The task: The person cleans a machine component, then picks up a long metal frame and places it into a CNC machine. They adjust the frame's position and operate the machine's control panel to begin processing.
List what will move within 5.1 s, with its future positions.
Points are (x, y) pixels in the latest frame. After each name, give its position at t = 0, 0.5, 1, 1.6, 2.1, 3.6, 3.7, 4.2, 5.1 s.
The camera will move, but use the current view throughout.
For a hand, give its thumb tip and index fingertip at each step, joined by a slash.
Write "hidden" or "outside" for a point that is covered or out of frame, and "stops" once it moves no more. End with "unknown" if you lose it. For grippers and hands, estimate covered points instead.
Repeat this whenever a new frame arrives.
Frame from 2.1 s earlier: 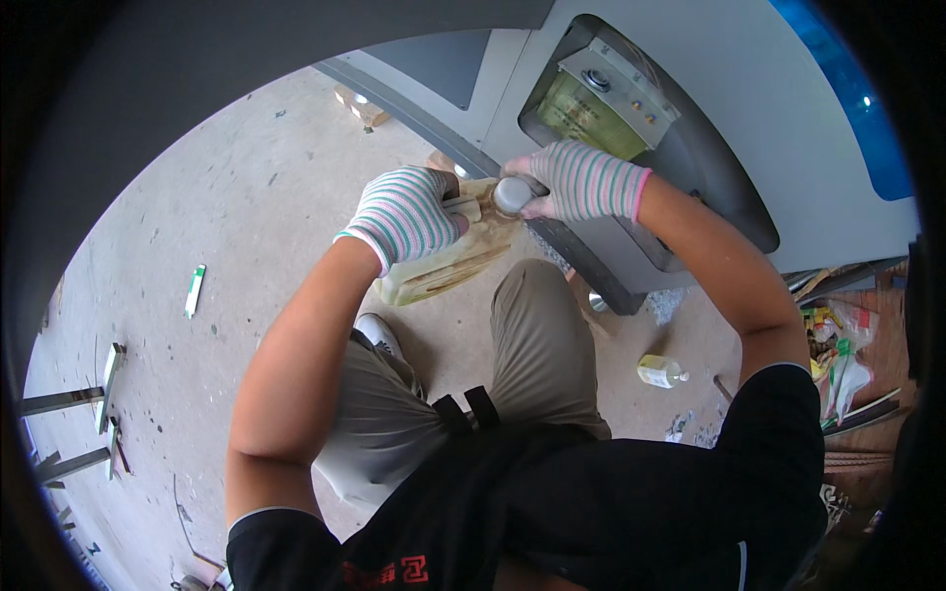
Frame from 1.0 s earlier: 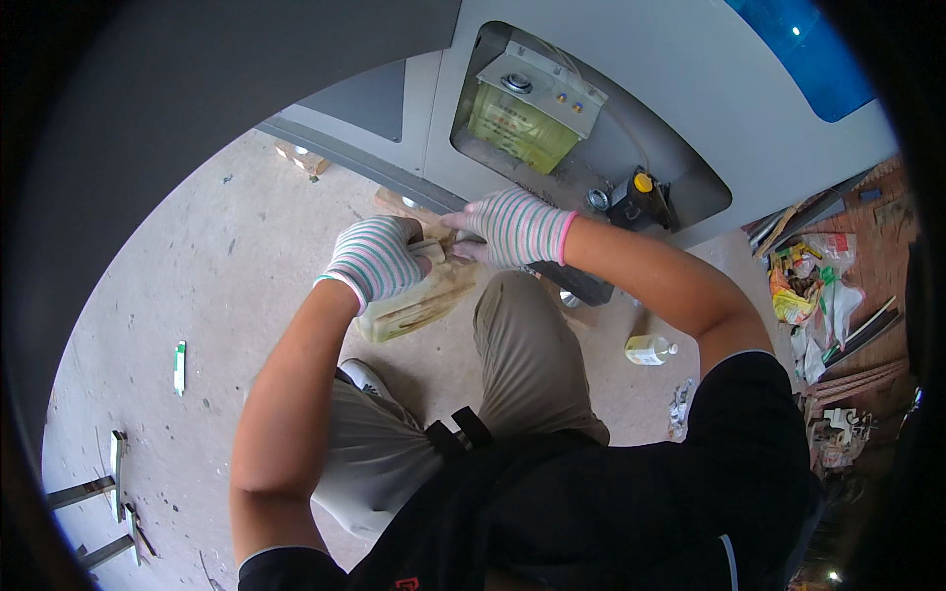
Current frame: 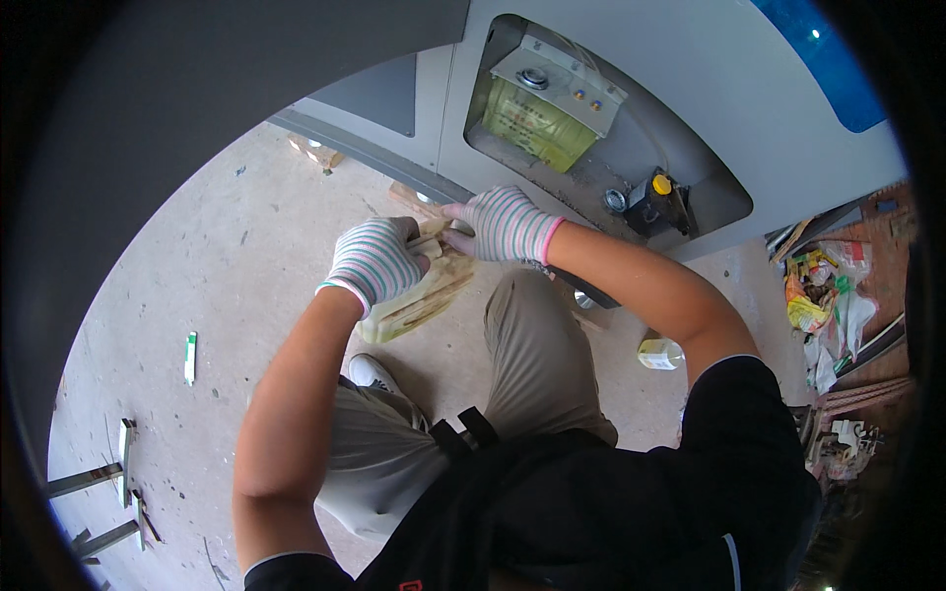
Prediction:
translucent plastic oil jug: (423, 288) (414, 281) (399, 267) (451, 187) (662, 319) (644, 360) stops
white plastic jug cap: (461, 228) (451, 217) (420, 181) (445, 78) (662, 264) (679, 333) stops
round metal reservoir cap: (615, 199) (615, 199) (615, 199) (615, 199) (615, 199) hidden (595, 201) (550, 77) (538, 68)
left hand: (417, 263)/(408, 243) (417, 253)/(395, 241) (390, 222)/(365, 219) (402, 172)/(418, 160) (390, 197)/(402, 201) (468, 235)/(463, 227) (467, 231)/(461, 225) (478, 258)/(467, 251) (466, 258)/(456, 248)
right hand: (446, 242)/(454, 216) (429, 230)/(431, 202) (402, 193)/(422, 167) (459, 152)/(451, 123) (680, 321)/(670, 285) (616, 212)/(609, 196) (601, 217)/(595, 193) (555, 64)/(548, 60) (549, 73)/(529, 52)

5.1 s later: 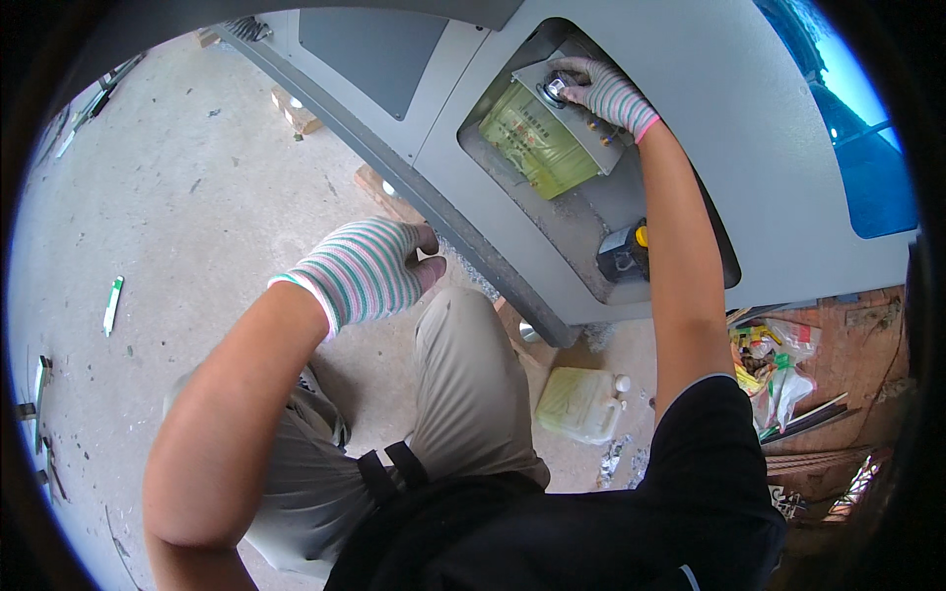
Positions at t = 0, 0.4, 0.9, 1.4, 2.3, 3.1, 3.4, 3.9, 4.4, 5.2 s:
left hand: (435, 263)/(423, 250) (436, 263)/(424, 248) (409, 258)/(400, 245) (400, 260)/(391, 246) (426, 265)/(412, 244) (427, 273)/(410, 256) (435, 275)/(416, 249) (441, 275)/(422, 254) (436, 271)/(415, 255) (421, 457)/(408, 469)
right hand: (568, 95)/(554, 69) (570, 97)/(548, 70) (570, 97)/(542, 75) (558, 86)/(559, 63) (545, 79)/(569, 69) (540, 80)/(558, 69) (546, 70)/(560, 81) (543, 73)/(570, 77) (565, 118)/(570, 95) (568, 337)/(573, 349)

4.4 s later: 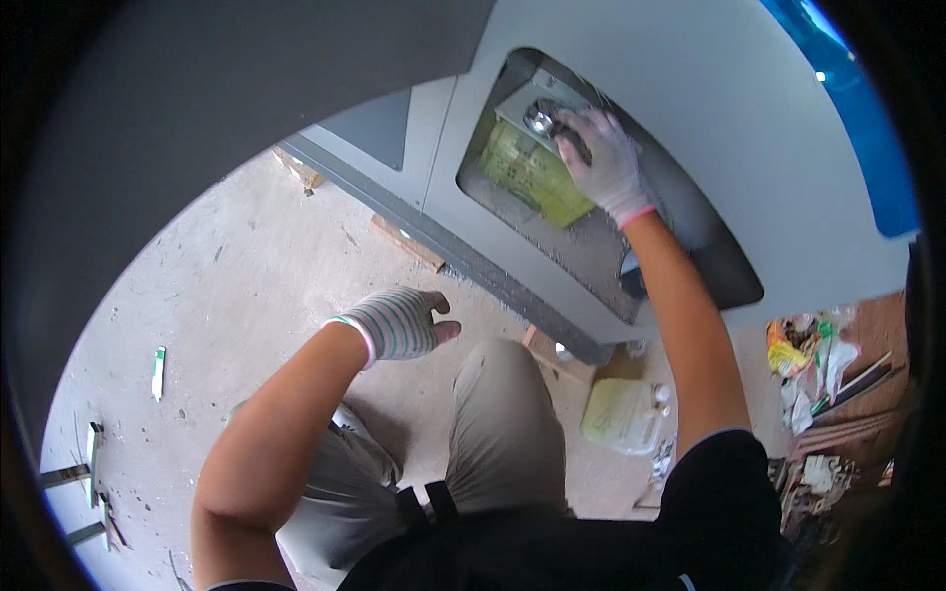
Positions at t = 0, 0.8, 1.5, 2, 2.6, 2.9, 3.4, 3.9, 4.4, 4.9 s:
left hand: (454, 329)/(434, 311) (463, 495)/(452, 505) outside outside outside outside outside unknown
right hand: (560, 144)/(561, 116) (590, 374)/(598, 383) (666, 545)/(650, 522) outside unknown

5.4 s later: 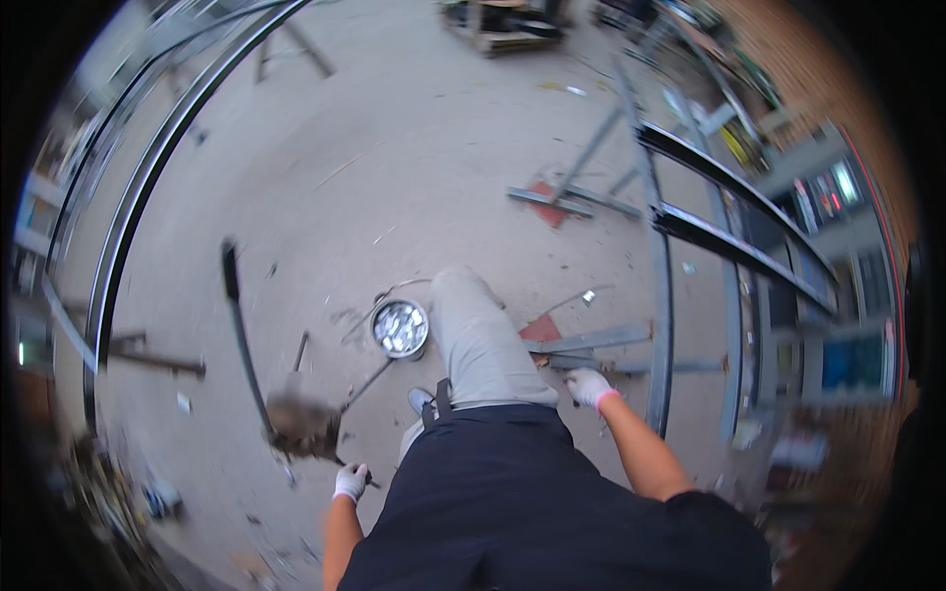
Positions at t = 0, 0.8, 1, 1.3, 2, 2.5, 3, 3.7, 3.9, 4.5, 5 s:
long black aluminum profile with printed tape: (742, 197) (742, 197) (742, 197) (742, 197) (742, 197) (742, 197) (742, 197) (742, 197) (742, 197) (742, 197) (775, 259)
left hand: (365, 464)/(367, 472) (349, 228)/(346, 235) (343, 218)/(338, 225) (359, 158)/(353, 162) (434, 45)/(432, 48) (507, 44)/(499, 48) (602, 36)/(597, 35) (641, 77)/(638, 77) (661, 99)/(658, 98) (748, 186)/(746, 186) (772, 206)/(771, 209)
right hand: (570, 384)/(568, 384) (512, 191)/(504, 191) (532, 139)/(528, 140) (524, 146)/(522, 151) (545, 64)/(544, 67) (597, 53)/(596, 58) (632, 68)/(630, 75) (706, 120)/(704, 124) (722, 142)/(724, 149) (763, 195)/(772, 203) (778, 235)/(779, 253)

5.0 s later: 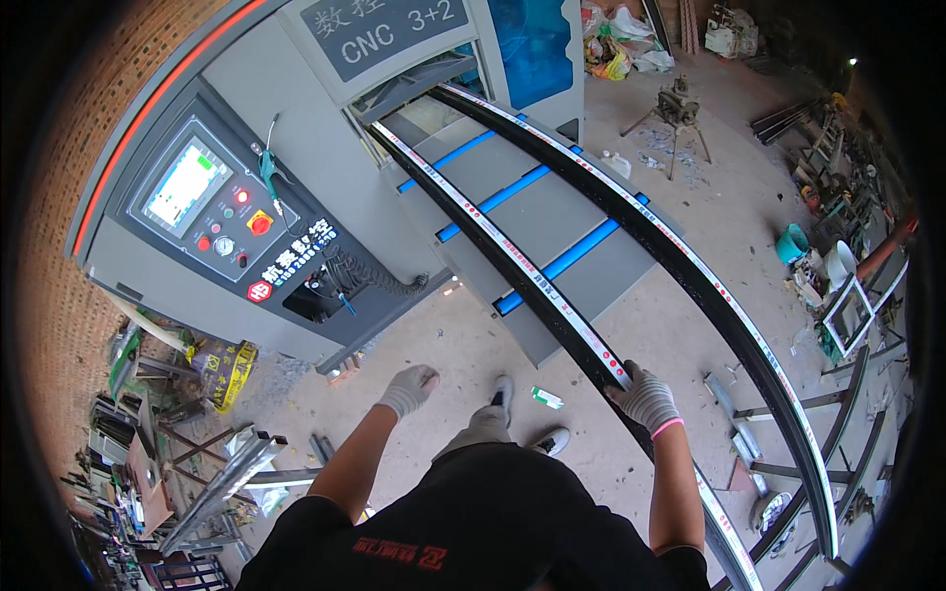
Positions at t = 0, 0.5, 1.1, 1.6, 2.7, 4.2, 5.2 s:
long black aluminum profile with printed tape: (576, 334) (560, 324) (573, 351) (637, 468) (614, 399) (524, 528) (598, 518)
left hand: (435, 382)/(434, 376) (488, 240)/(457, 231) (498, 229)/(454, 237) (484, 253)/(487, 259) (579, 268)/(584, 265) (633, 240)/(637, 251) (760, 397)/(742, 340)
right hand: (611, 393)/(632, 365) (650, 456)/(665, 421) (710, 568)/(716, 530) (709, 574)/(723, 545) outside outside outside

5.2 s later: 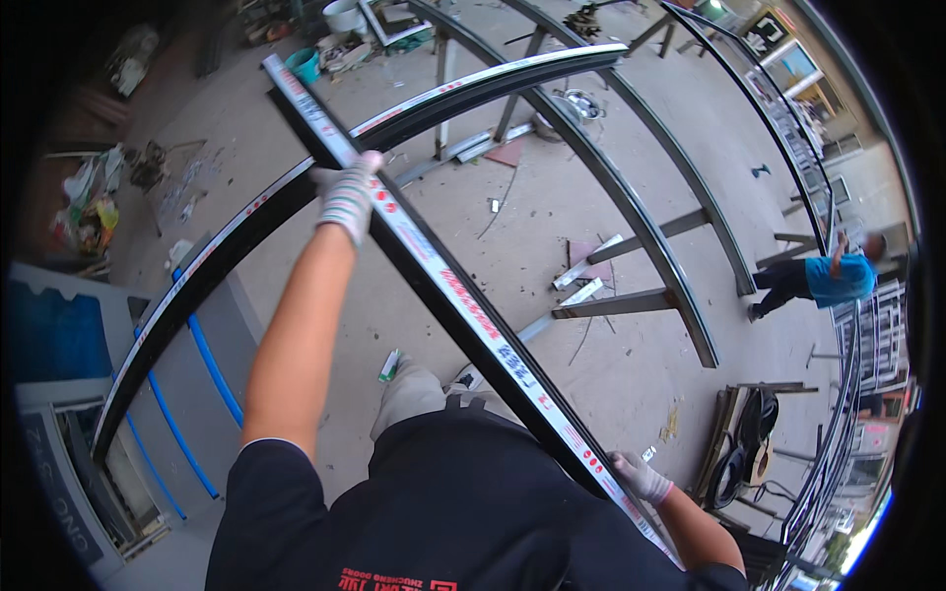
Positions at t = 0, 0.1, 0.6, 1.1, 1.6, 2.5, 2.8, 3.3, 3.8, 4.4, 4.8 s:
long black aluminum profile with printed tape: (495, 347) (497, 344) (528, 348) (523, 359) (463, 324) (447, 311) (442, 304) (405, 305) (381, 321) stops
left hand: (375, 156)/(317, 172) (413, 168)/(341, 176) (500, 225)/(418, 197) (460, 157)/(386, 167) (376, 153)/(304, 130) (374, 169)/(327, 154) (355, 175)/(338, 155) (332, 166)/(353, 173) stops
right hand: (616, 464)/(600, 468) (597, 445)/(584, 464) (579, 411)/(566, 430) (584, 462)/(577, 479) (580, 464)/(575, 481) (572, 462)/(571, 479) (573, 457)/(573, 479) (569, 473)/(574, 493) (567, 483)/(580, 498) (576, 497)/(586, 509) (580, 502)/(588, 511)

